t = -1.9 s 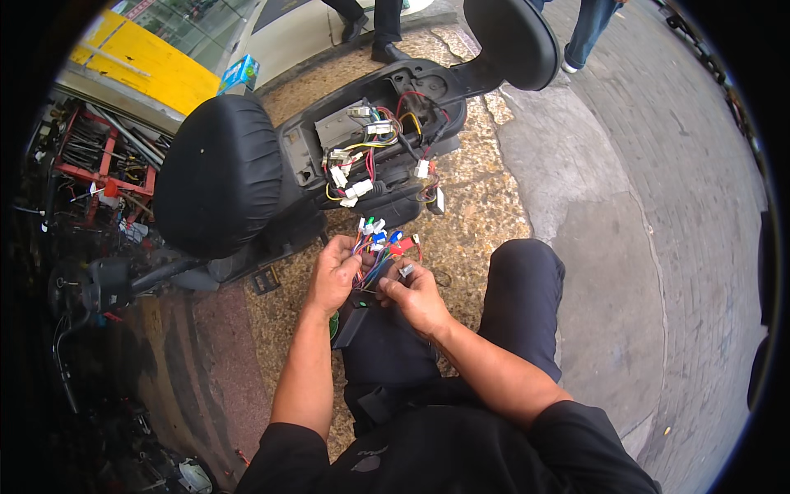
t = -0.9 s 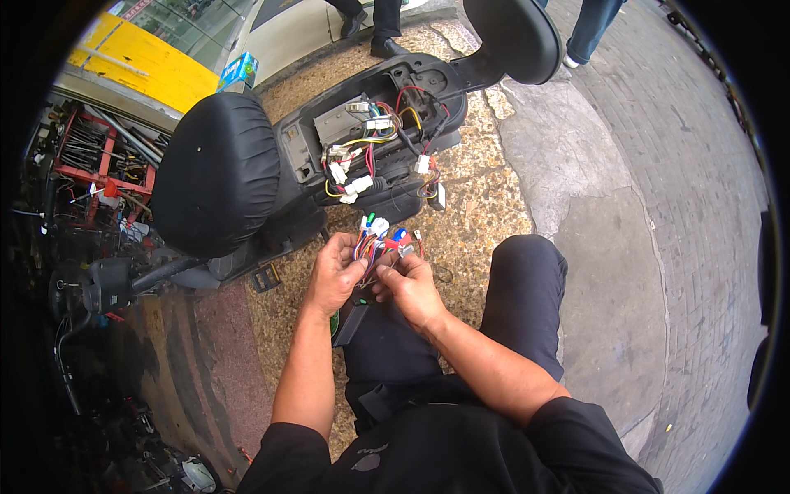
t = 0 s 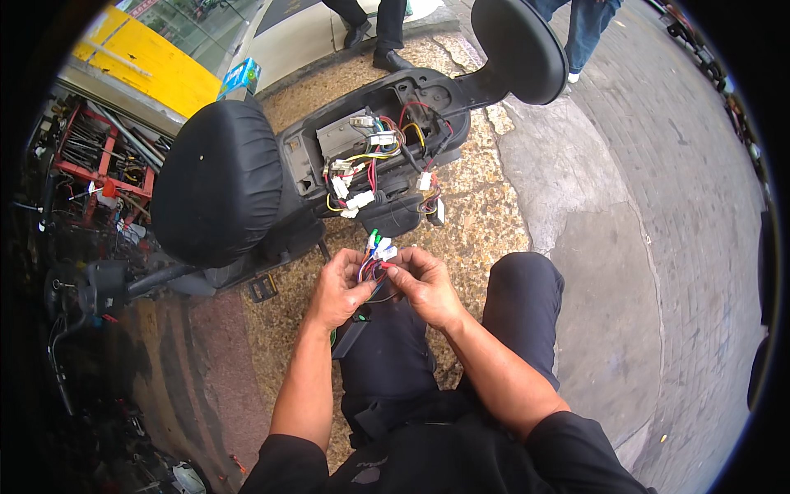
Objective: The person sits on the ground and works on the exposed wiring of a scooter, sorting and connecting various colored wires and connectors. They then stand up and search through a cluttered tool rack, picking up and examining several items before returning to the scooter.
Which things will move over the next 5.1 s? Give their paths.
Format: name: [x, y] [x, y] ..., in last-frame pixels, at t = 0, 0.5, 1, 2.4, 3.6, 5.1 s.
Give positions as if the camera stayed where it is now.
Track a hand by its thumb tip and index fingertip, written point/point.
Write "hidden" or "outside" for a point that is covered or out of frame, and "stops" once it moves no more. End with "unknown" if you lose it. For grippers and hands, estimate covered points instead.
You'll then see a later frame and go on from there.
black controller with colored wires and connectors: [373, 272] [380, 276] [378, 277] [345, 279] stops
left hand: [374, 283]/[370, 262] [378, 293]/[376, 269] [375, 292]/[372, 272] [337, 288]/[336, 273] [342, 287]/[346, 279] [338, 280]/[349, 274]
right hand: [389, 270]/[385, 264] [410, 292]/[410, 293] [402, 272]/[401, 274] [384, 309]/[381, 304] [359, 300]/[360, 302] [361, 271]/[361, 264]

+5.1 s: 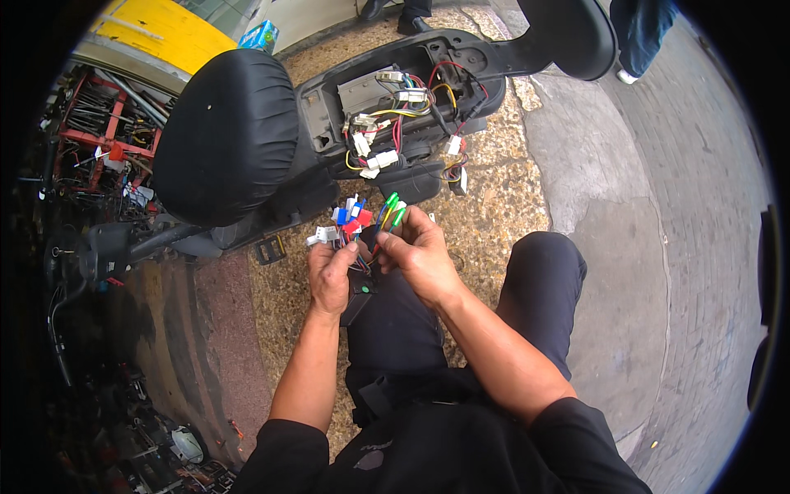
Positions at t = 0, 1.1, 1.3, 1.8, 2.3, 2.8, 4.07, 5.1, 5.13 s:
black controller with colored wires and connectors: [360, 245] [368, 243] [367, 244] [370, 246] [370, 247] [374, 250] [382, 242] stops
left hand: [352, 244]/[365, 238] [361, 243]/[374, 240] [353, 242]/[367, 238] [359, 243]/[372, 248] [350, 237]/[361, 234] [362, 241]/[368, 240] [384, 252]/[387, 240] stops
right hand: [378, 235]/[378, 228] [371, 229]/[374, 233] [381, 229]/[381, 229] [374, 234]/[371, 236] [392, 230]/[391, 236] [390, 231]/[391, 229] [396, 168]/[390, 145] [415, 184]/[392, 157] [415, 184]/[392, 158]

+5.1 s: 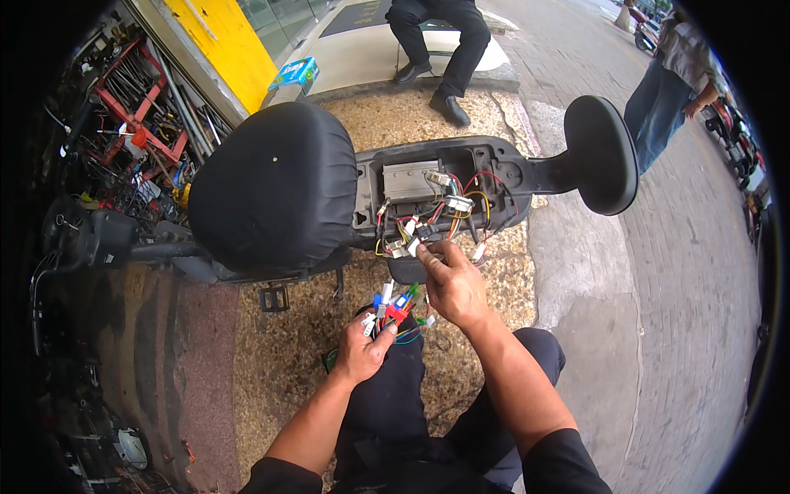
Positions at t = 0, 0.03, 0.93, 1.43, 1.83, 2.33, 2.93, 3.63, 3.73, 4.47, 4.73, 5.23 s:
right hand: [434, 276]/[419, 248] [434, 276]/[419, 249] [434, 277]/[419, 250] [436, 274]/[418, 249] [435, 274]/[420, 249] [431, 275]/[421, 247] [423, 232]/[423, 242] [425, 234]/[425, 243] [425, 235]/[425, 244] [419, 251]/[427, 246] [421, 254]/[427, 244] [409, 262]/[411, 240]

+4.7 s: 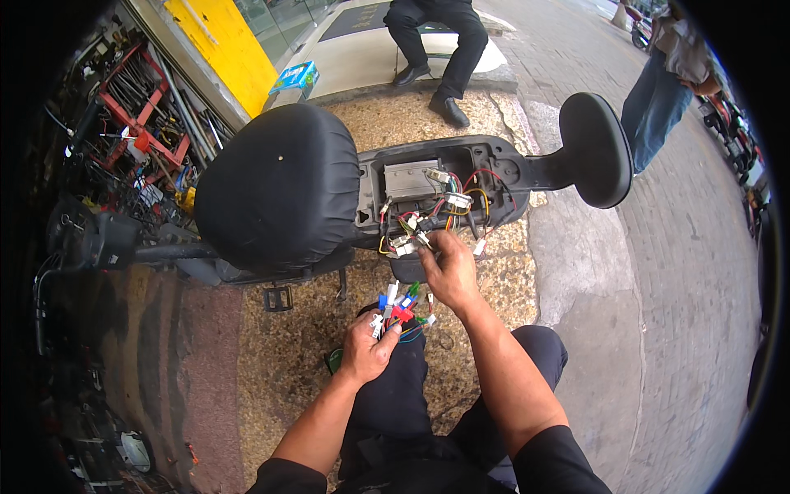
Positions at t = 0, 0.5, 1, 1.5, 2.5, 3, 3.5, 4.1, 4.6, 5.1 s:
black controller with colored wires and connectors: [396, 317] [402, 323] [376, 329] [364, 322] [384, 274] [405, 257] [386, 243] [377, 234] [372, 251] [384, 255]
scooter wiring harness with white connectors: [417, 232] [414, 232] [422, 231] [417, 223] [420, 229] [424, 216] [416, 218] [416, 222] [414, 231] [415, 228]
left hand: [396, 328]/[397, 321] [401, 332]/[394, 326] [369, 340]/[368, 335] [362, 331]/[364, 327] [393, 275]/[388, 264] [417, 256]/[412, 232] [389, 234]/[382, 221] [378, 224]/[382, 231] [376, 234]/[376, 259] [388, 244]/[384, 257]
right hand: [423, 250]/[428, 241] [411, 258]/[412, 237] [421, 256]/[423, 235] [421, 245]/[419, 221] [431, 237]/[431, 243] [432, 248]/[427, 245] [452, 227]/[426, 238] [435, 240]/[420, 240] [443, 233]/[429, 242] [459, 235]/[437, 246]

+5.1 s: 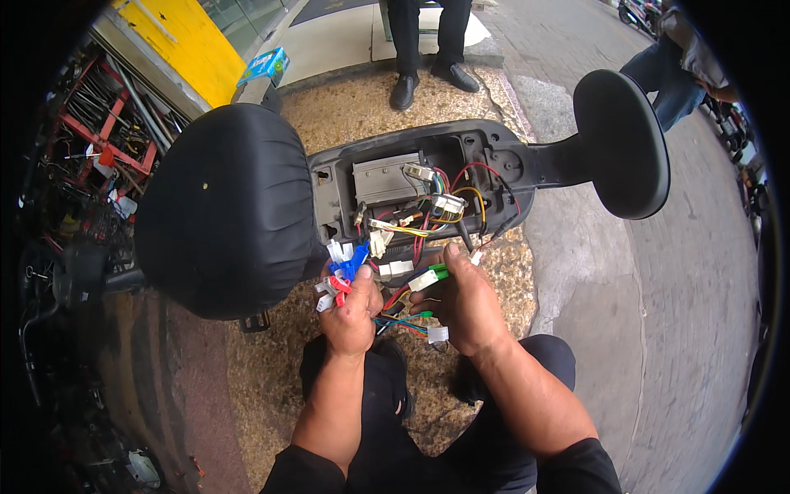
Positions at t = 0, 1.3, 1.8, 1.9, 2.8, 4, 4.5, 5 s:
black controller with colored wires and connectors: [358, 278] [372, 288] [374, 283] [374, 285] [387, 288] [381, 282] [384, 284] [384, 278]
left hand: [363, 265]/[359, 281] [386, 277]/[378, 247] [387, 278]/[376, 256] [385, 280]/[374, 256] [386, 280]/[386, 253] [387, 290]/[390, 258] [387, 292]/[385, 261] [386, 290]/[381, 256]
right hand: [449, 248]/[423, 261] [408, 279]/[415, 263] [411, 278]/[414, 247] [407, 278]/[404, 248] [406, 280]/[407, 258] [409, 289]/[409, 270] [410, 286]/[405, 267] [413, 282]/[416, 267]

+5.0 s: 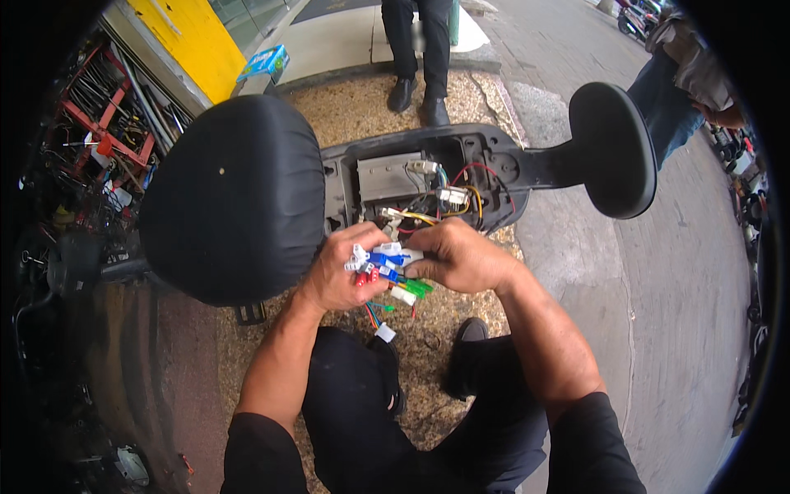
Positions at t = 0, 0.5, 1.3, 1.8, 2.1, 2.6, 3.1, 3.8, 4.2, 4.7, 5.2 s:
black controller with colored wires and connectors: [385, 270] [359, 272] [348, 284] [341, 286] [343, 286] [341, 288] [344, 292] [351, 300] [352, 298] [353, 299] [351, 306]
scooter wiring harness with white connectors: [402, 225] [412, 220] [393, 233] [394, 230] [397, 229] [394, 232] [387, 239] stops
left hand: [388, 282]/[383, 249] [369, 273]/[364, 256] [352, 279]/[348, 263] [345, 278]/[339, 259] [344, 278]/[333, 264] [340, 279]/[334, 271] [341, 284]/[339, 266] [334, 284]/[340, 268] [341, 287]/[346, 271] [347, 286]/[342, 277] [347, 273]/[342, 280]
right hand: [413, 274]/[416, 261] [427, 246]/[430, 234] [426, 279]/[420, 259] [455, 273]/[459, 257] [458, 272]/[458, 256] [438, 279]/[431, 256] [404, 282]/[405, 269] [431, 346]/[428, 323] [407, 308]/[420, 295] [396, 301]/[399, 288] [391, 345]/[405, 318]

